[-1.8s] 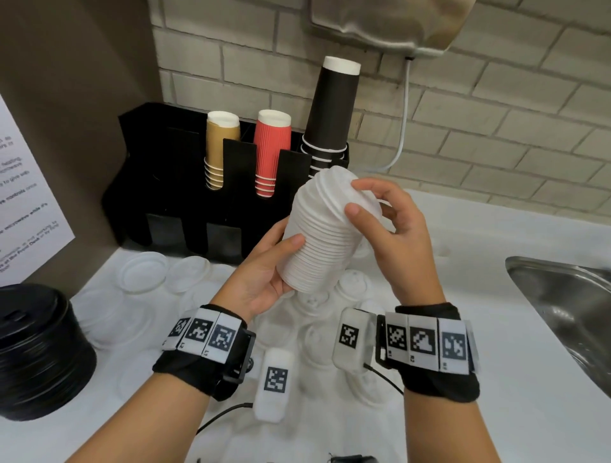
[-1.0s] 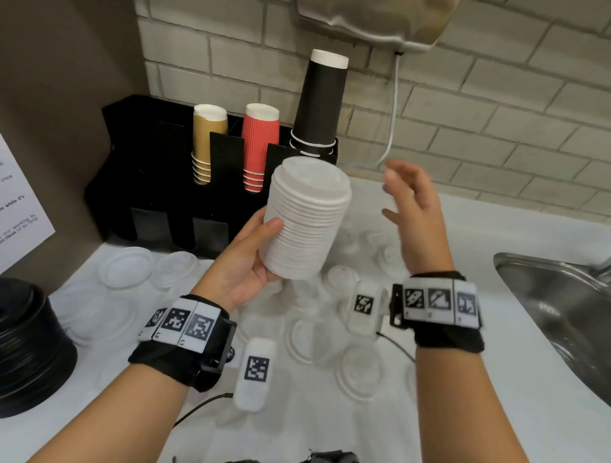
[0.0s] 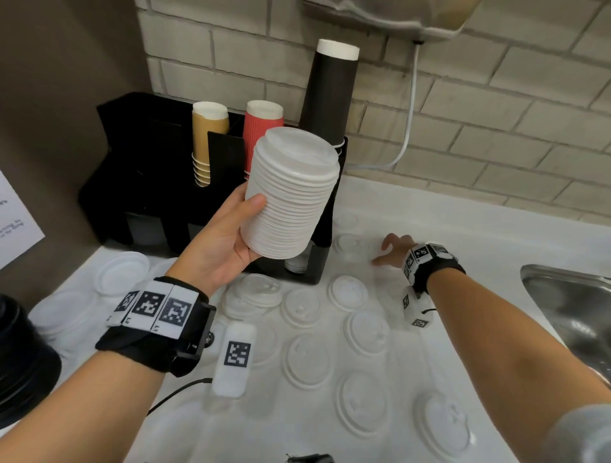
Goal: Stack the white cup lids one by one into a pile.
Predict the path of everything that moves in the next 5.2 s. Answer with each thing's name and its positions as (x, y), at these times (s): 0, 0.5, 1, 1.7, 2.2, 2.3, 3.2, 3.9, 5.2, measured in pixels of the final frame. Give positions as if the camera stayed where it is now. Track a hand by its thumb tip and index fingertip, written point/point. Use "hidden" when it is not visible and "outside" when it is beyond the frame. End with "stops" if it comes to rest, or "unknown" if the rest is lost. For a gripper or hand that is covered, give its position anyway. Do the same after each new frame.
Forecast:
tall stack of white lids: (290, 194) (285, 203) (289, 218) (293, 223) (271, 186) (263, 177) (265, 177) (287, 256) (229, 207)
white cup lid: (384, 256) (397, 210) (331, 162) (303, 176) hidden hidden hidden hidden hidden
white cup lid: (350, 246) (350, 246) (350, 246) (350, 246) (350, 246) (350, 246) (366, 213) (318, 212) hidden
left hand: (266, 195)/(275, 176) (256, 199)/(272, 188) (265, 222)/(282, 199) (265, 230)/(282, 204) (240, 195)/(257, 177) (230, 184)/(250, 171) (235, 186)/(253, 173) (259, 269)/(278, 234) (196, 220)/(216, 199)
right hand: (371, 263)/(386, 250) (387, 203)/(404, 200) (339, 170)/(337, 132) (302, 190)/(299, 162) (352, 210)/(352, 213) (345, 227)/(348, 224) (359, 194)/(371, 199) (341, 209)/(343, 189) (319, 222)/(311, 221)

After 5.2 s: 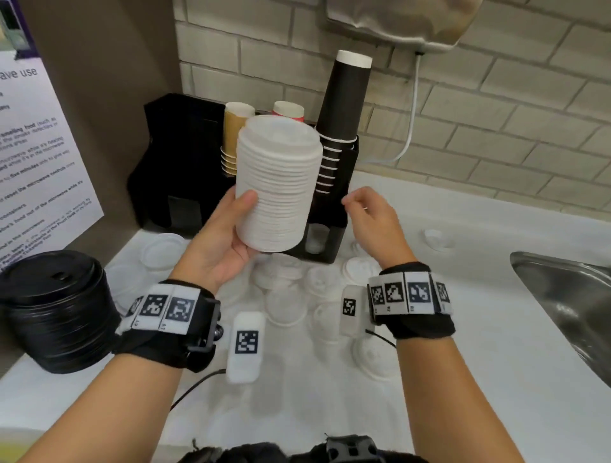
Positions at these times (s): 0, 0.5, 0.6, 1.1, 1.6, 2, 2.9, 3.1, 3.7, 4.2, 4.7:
tall stack of white lids: (277, 184) (191, 154) (169, 146) (22, 95) outside (29, 92) (123, 113) (142, 127) (104, 231) (102, 256) (99, 257)
white cup lid: (163, 251) (163, 251) (163, 251) (163, 251) (164, 247) (181, 261) stops

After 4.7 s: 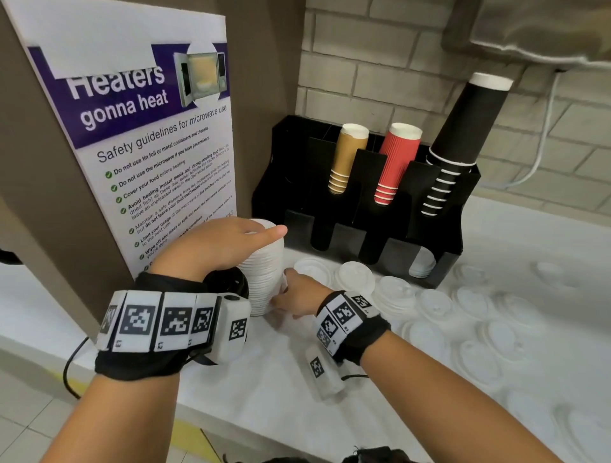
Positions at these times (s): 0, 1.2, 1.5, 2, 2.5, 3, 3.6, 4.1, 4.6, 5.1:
tall stack of white lids: (263, 269) (248, 253) stops
short stack of small white lids: (422, 263) hidden hidden hidden (387, 229) (372, 260) (370, 261) (373, 262) (344, 244) (316, 241)
left hand: (287, 223)/(276, 231) (360, 222)/(372, 218) (359, 235)/(368, 230) (353, 234)/(363, 229) (401, 250)/(364, 203) (378, 262)/(369, 237) (373, 243)/(370, 231) (383, 251)/(374, 231) (354, 222)/(346, 207) (321, 223)/(323, 201)
right hand: (267, 301)/(276, 287) (416, 213)/(420, 212) unknown

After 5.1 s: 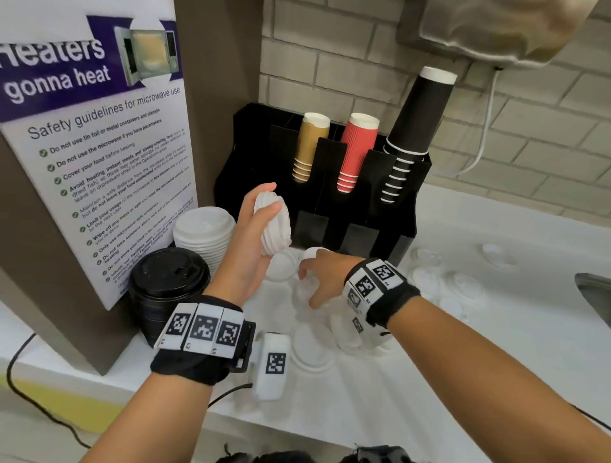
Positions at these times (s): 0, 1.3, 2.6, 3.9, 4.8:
short stack of small white lids: (273, 222) (270, 205) (300, 229) (275, 215) (284, 221)
white cup lid: (281, 264) (277, 258) (312, 235) hidden hidden
white cup lid: (313, 258) hidden hidden (305, 264) (315, 219)
left hand: (279, 206)/(281, 185) (280, 186)/(273, 170) (311, 204)/(309, 195) (286, 194)/(277, 179) (298, 202)/(289, 189)
right hand: (309, 306)/(299, 275) (271, 261)/(276, 246) (305, 248)/(315, 212) (311, 280)/(304, 254) (317, 214)/(309, 195)

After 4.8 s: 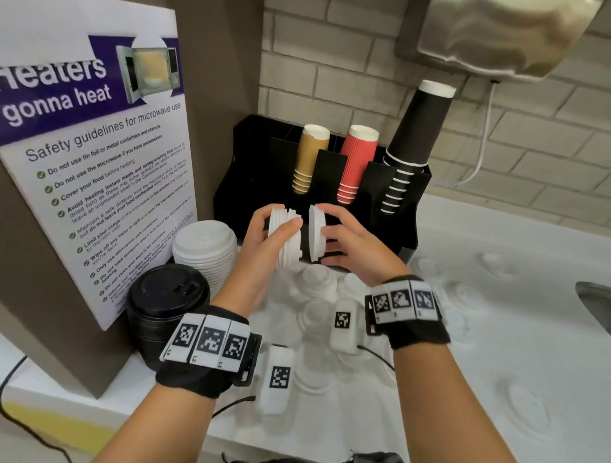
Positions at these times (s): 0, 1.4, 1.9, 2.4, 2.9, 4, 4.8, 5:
short stack of small white lids: (285, 237) (289, 240) (279, 237) (300, 242) (300, 245) (282, 235) (307, 245) (303, 243)
white cup lid: (317, 280) (313, 281) (318, 247) (322, 243) (315, 245) hidden hidden hidden
white cup lid: hidden hidden (308, 283) (308, 283) (308, 283) (309, 261) (325, 245) hidden
left hand: (299, 218)/(290, 203) (310, 232)/(291, 204) (291, 223)/(283, 202) (314, 227)/(306, 204) (305, 223)/(304, 205) (294, 225)/(280, 198) (317, 236)/(308, 207) (316, 234)/(302, 206)
right hand: (318, 229)/(309, 209) (306, 286)/(302, 258) (313, 249)/(312, 230) (319, 252)/(324, 220) (314, 255)/(317, 219) (306, 269)/(306, 249) (325, 252)/(321, 216) (320, 251)/(321, 216)

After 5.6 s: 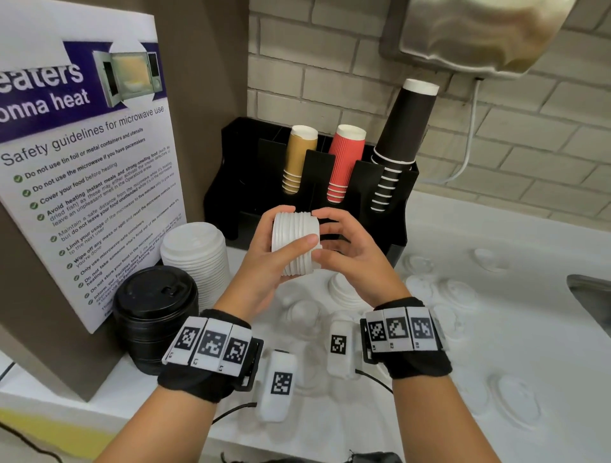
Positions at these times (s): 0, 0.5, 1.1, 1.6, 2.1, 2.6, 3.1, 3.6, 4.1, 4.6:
short stack of small white lids: (296, 243) (278, 232) (283, 239) (296, 251) (288, 242) (281, 234) (267, 226) (289, 237) (288, 238) (284, 231)
white cup lid: (303, 317) (300, 315) (318, 246) (318, 251) hidden hidden hidden hidden hidden hidden
white cup lid: (308, 369) (308, 369) (308, 369) (308, 369) (308, 369) (306, 363) (316, 262) (318, 231) (305, 230) hidden
left hand: (313, 237)/(295, 206) (291, 227)/(273, 196) (296, 233)/(279, 204) (308, 246)/(295, 214) (297, 234)/(289, 213) (284, 224)/(276, 208) (271, 217)/(261, 198) (302, 237)/(282, 204) (292, 229)/(284, 211) (269, 220)/(292, 208)
right hand: (310, 250)/(312, 213) (303, 336)/(296, 297) (318, 253)/(323, 223) (317, 258)/(318, 221) (311, 240)/(315, 212) (310, 387)/(283, 338) (314, 264)/(315, 247) (323, 230)/(314, 209) (305, 230)/(306, 201) (340, 345)/(327, 304)

